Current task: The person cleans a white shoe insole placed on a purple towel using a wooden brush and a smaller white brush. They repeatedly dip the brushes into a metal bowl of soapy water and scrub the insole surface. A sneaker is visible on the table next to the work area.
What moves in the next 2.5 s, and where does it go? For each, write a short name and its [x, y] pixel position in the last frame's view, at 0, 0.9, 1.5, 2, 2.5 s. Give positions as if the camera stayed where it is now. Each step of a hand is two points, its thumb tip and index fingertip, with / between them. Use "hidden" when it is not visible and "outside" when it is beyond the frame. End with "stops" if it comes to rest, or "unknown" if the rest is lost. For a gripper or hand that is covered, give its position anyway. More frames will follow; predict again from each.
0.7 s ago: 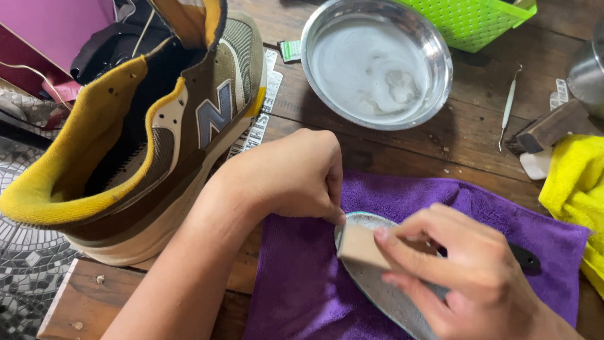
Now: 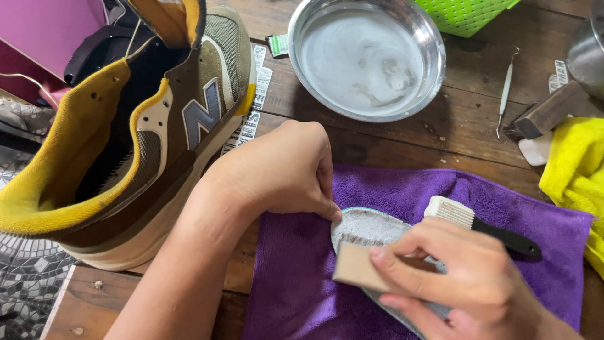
wooden brush: [373, 269] [383, 215] [404, 266] [405, 225] [425, 216]
left hand: [334, 222]/[323, 208] [331, 216]/[308, 201] [338, 222]/[311, 205] [326, 209]/[339, 215] [329, 209]/[345, 216]
right hand: [385, 277]/[376, 242] [388, 234]/[383, 210] [405, 280]/[402, 250] [406, 250]/[407, 223] [420, 244]/[422, 212]

